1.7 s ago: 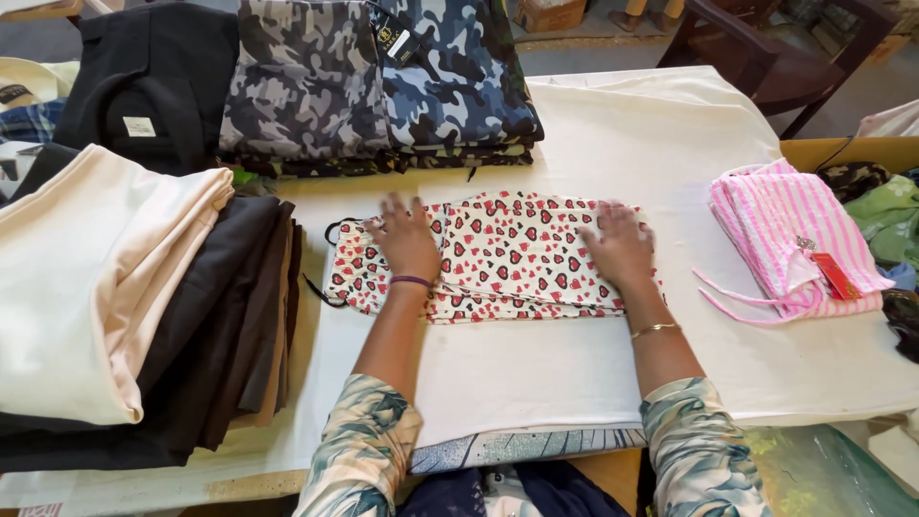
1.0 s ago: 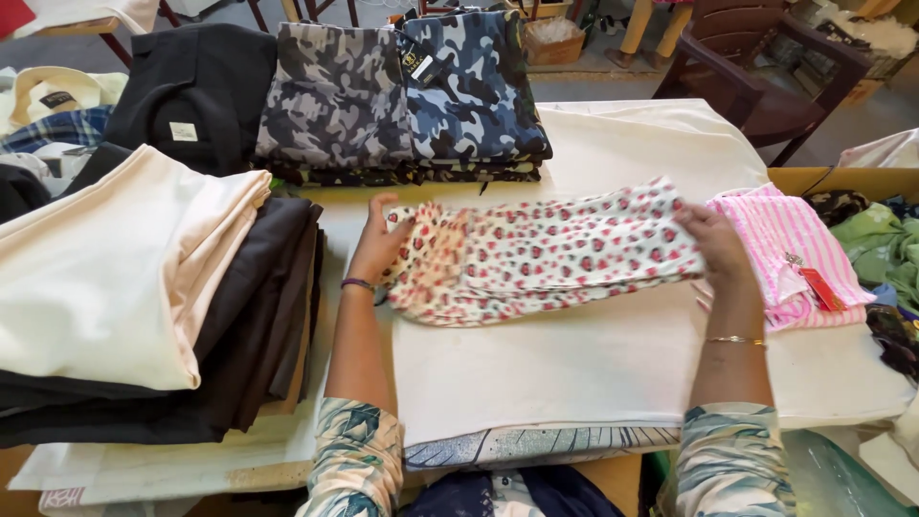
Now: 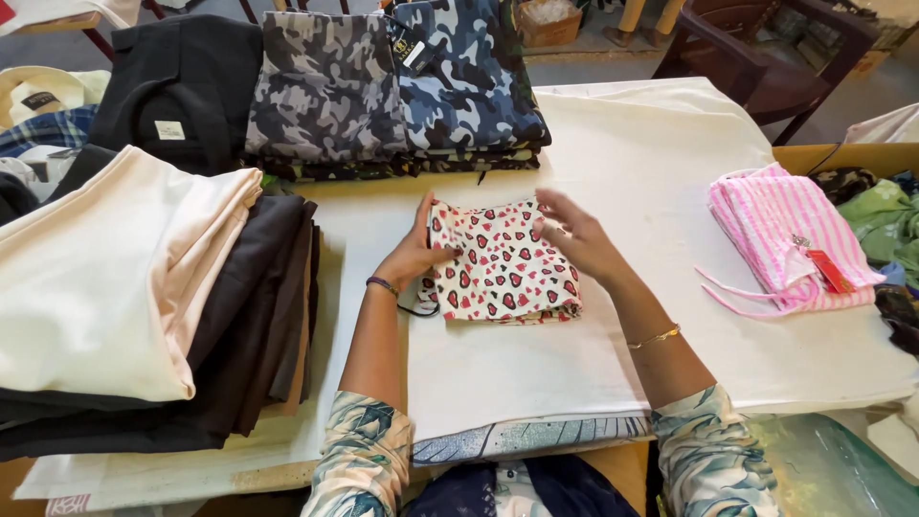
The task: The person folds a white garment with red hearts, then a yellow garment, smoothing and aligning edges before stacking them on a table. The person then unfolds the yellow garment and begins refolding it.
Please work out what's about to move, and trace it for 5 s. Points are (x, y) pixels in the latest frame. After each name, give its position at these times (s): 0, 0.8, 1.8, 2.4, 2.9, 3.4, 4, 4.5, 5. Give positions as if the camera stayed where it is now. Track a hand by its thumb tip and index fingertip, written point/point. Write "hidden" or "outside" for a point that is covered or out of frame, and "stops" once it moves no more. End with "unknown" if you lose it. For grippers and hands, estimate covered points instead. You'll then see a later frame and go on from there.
left hand: (461, 248)/(431, 197) (484, 244)/(486, 218) (507, 229)/(478, 196) (468, 236)/(446, 210) (497, 230)/(469, 199) (423, 223)/(405, 204) (476, 233)/(456, 206) (448, 252)/(400, 235) (444, 270)/(422, 229)
right hand: (534, 222)/(541, 183) (491, 238)/(495, 206) (495, 276)/(501, 243) (510, 226)/(537, 195) (511, 259)/(520, 227) (500, 332)/(495, 284) (507, 212)/(518, 189) (546, 256)/(551, 223) (557, 285)/(547, 274)

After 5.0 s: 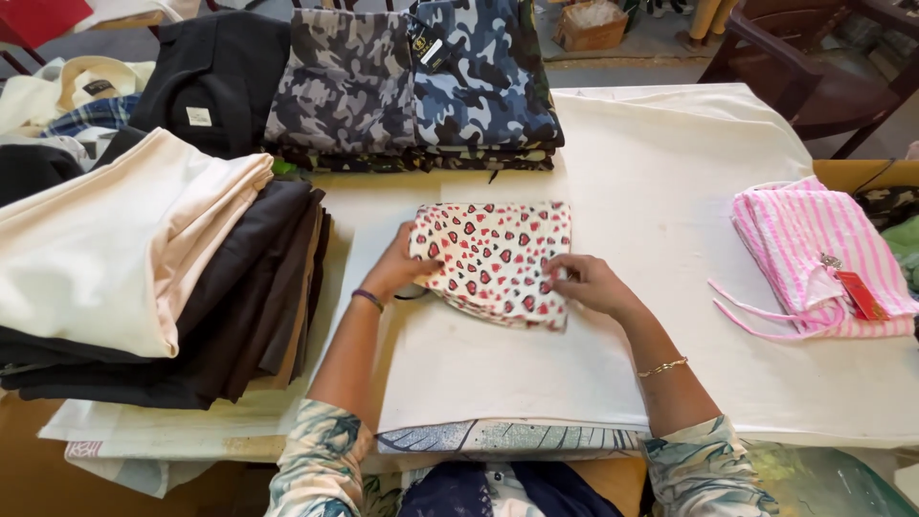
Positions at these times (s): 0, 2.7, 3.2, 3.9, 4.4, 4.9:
white pants with red hearts: (491, 261) (144, 239) stops
yellow drawstring pants: hidden hidden hidden (520, 346) (524, 266) (531, 287)
right hand: (553, 288)/(545, 277) (555, 277)/(558, 271) (556, 277)/(554, 272) (555, 278)/(552, 267) (596, 238)/(587, 235) (520, 296)/(520, 249)

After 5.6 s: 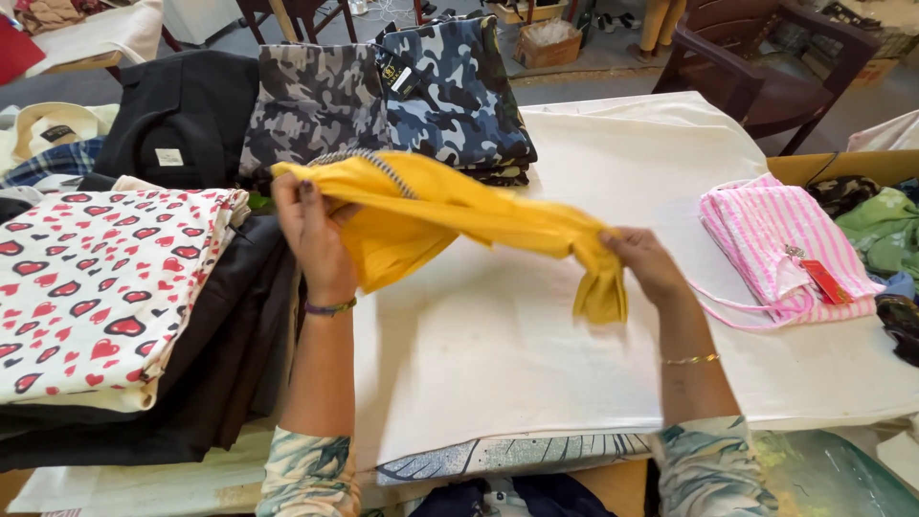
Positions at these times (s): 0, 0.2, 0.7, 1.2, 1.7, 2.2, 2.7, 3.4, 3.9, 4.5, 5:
yellow drawstring pants: (445, 213) (488, 191) (499, 244) (481, 241) (503, 229) (488, 232) (471, 249) (468, 252) (478, 250) stops
left hand: (305, 183)/(310, 171) (326, 191)/(333, 182) (457, 287)/(450, 276) (582, 257)/(576, 248) (421, 201)/(414, 196) (388, 214)/(365, 190) (488, 240)/(465, 209) (429, 234)/(427, 220) (496, 267)/(480, 228) (514, 272)/(479, 226) (517, 271)/(479, 225)
right hand: (604, 236)/(591, 248) (646, 185)/(623, 195) (626, 260)/(636, 230) (588, 263)/(582, 217) (648, 227)/(647, 209) (632, 227)/(643, 202) (619, 232)/(622, 216) (641, 228)/(639, 213) (470, 257)/(471, 226) (541, 242)/(553, 217) (604, 223)/(620, 202)

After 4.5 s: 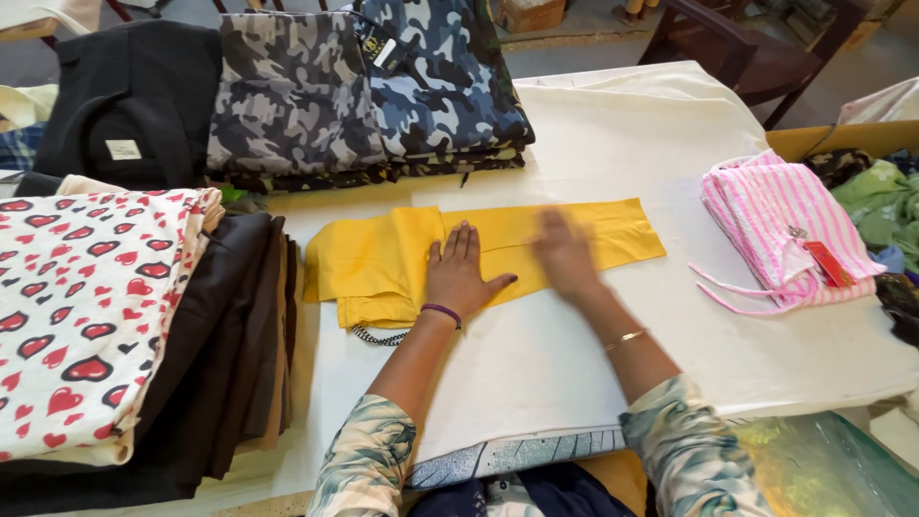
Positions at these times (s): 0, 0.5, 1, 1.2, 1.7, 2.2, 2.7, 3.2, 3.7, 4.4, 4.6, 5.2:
left hand: (509, 278)/(470, 228) (513, 279)/(470, 228) (512, 279)/(468, 228) (512, 279)/(468, 228) (512, 279)/(468, 227) (504, 278)/(470, 229) (514, 278)/(469, 228) (513, 278)/(469, 228) (505, 276)/(467, 227) (509, 279)/(468, 226) (511, 276)/(468, 227) (501, 253)/(462, 213)
right hand: (537, 245)/(548, 216) (601, 221)/(616, 198) (550, 234)/(557, 207) (588, 221)/(610, 199) (551, 235)/(564, 205) (487, 268)/(492, 234) (581, 225)/(604, 202) (553, 233)/(568, 205) (492, 258)/(493, 229) (497, 260)/(497, 231) (573, 223)/(593, 196) (509, 253)/(515, 222)

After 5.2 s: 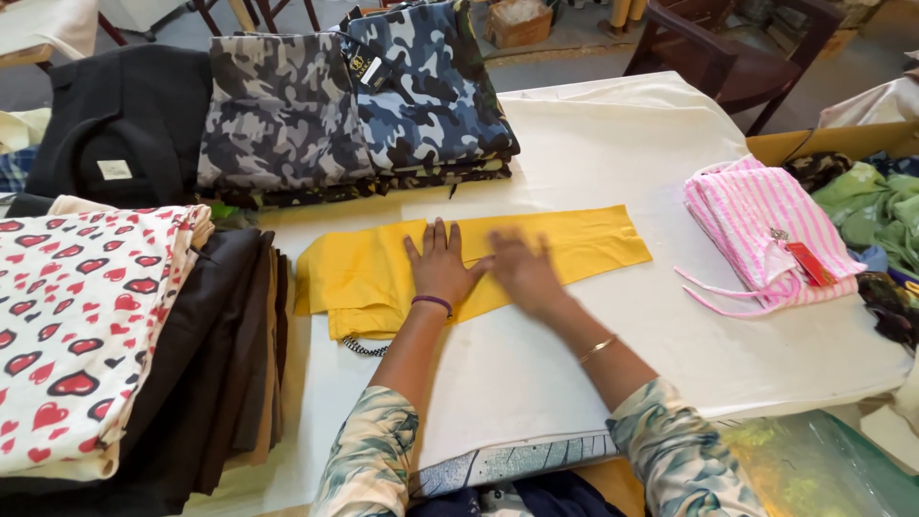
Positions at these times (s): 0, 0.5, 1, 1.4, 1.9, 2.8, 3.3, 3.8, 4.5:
left hand: (490, 262)/(451, 224) (497, 299)/(460, 229) (494, 303)/(460, 228) (494, 302)/(461, 228) (495, 302)/(460, 229) (494, 298)/(459, 231) (311, 261)/(295, 250) (452, 228)/(446, 186) (445, 245)/(440, 228)
right hand: (498, 262)/(504, 231) (575, 226)/(594, 204) (523, 243)/(529, 215) (522, 249)/(532, 218) (566, 227)/(583, 202) (566, 227)/(584, 203) (566, 230)/(583, 206) (513, 243)/(511, 207) (620, 227)/(625, 198)

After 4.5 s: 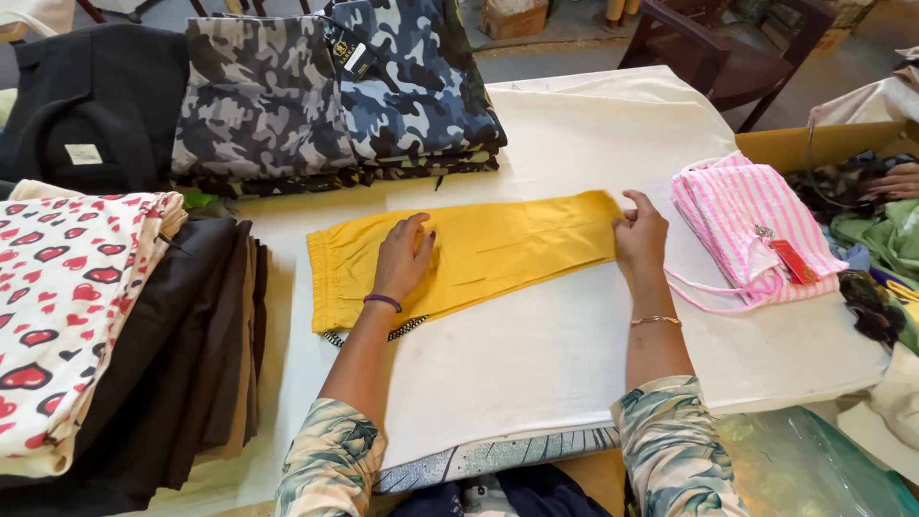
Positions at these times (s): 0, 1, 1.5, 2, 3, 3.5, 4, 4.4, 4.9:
yellow drawstring pants: (462, 256) (459, 256) (471, 254) (472, 238) stops
left hand: (432, 238)/(427, 221) (446, 259)/(421, 220) (353, 253)/(332, 249) (357, 217)/(330, 183) (478, 285)/(473, 274) (476, 281)/(470, 279) (491, 283)/(485, 276) (488, 283)/(487, 280) (462, 263)/(448, 226)
right hand: (610, 223)/(617, 193) (577, 215)/(597, 193) (601, 211)/(620, 208) (603, 217)/(624, 190) (583, 219)/(605, 199) (555, 226)/(568, 202) (496, 244)/(501, 214) (572, 219)/(588, 199) (555, 221)/(572, 196)

